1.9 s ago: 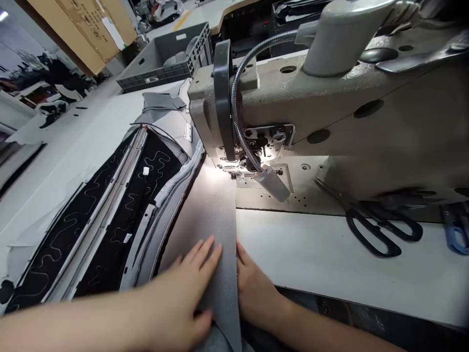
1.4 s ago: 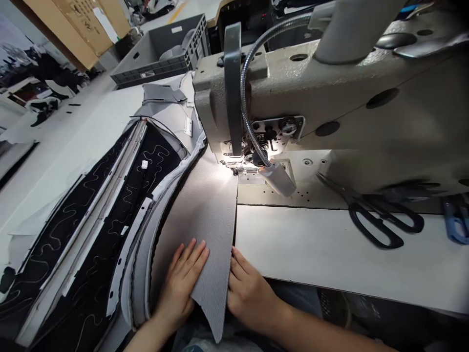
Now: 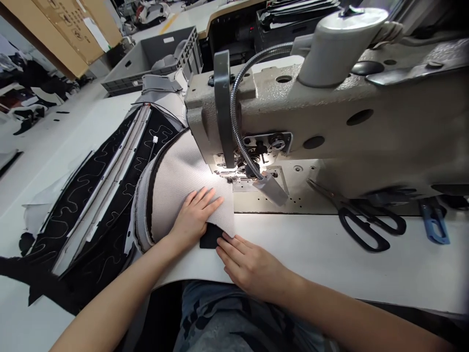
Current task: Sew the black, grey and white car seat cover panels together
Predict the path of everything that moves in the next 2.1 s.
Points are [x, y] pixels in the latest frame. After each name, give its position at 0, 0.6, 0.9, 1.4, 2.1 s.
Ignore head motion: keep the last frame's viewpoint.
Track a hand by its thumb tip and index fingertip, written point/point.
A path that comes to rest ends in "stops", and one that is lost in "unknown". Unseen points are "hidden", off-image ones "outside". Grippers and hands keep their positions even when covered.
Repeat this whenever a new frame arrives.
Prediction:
black seat cover with orange stripe and grey-white backing: [132, 191] [133, 164] [130, 166] [132, 156] [135, 164]
left hand: [198, 217]/[221, 199] [216, 194]/[224, 195] [217, 193]/[224, 195] [219, 177]/[223, 179] [216, 180]/[222, 180]
right hand: [225, 262]/[217, 249] [226, 230]/[219, 214] [233, 215]/[226, 206] stops

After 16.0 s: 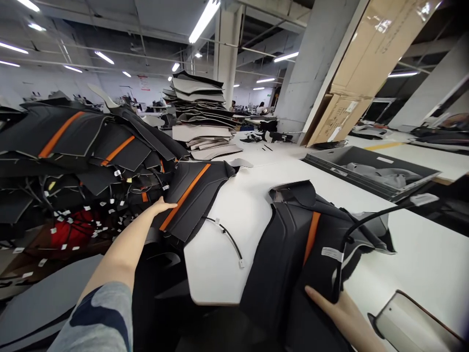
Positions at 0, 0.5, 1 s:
black seat cover with orange stripe and grey-white backing: [311, 254] [314, 254] [295, 252]
left hand: [176, 203]/[163, 197] [186, 195]/[183, 191] unknown
right hand: [312, 283]/[322, 276] [332, 303]/[339, 286] [314, 267]/[308, 261]

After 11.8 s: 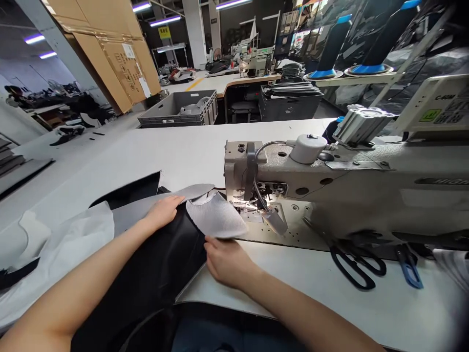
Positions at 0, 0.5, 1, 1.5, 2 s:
black seat cover with orange stripe and grey-white backing: [132, 259] [131, 250] [136, 233] [137, 246] [142, 241]
left hand: [173, 209]/[184, 197] [167, 216]/[172, 216] [164, 225]/[162, 223] [194, 254]/[209, 232] [203, 239]/[218, 223]
right hand: [205, 258]/[206, 256] [214, 236]/[207, 237] [201, 233]/[193, 213] [200, 238]/[199, 218] [212, 264]/[203, 251]

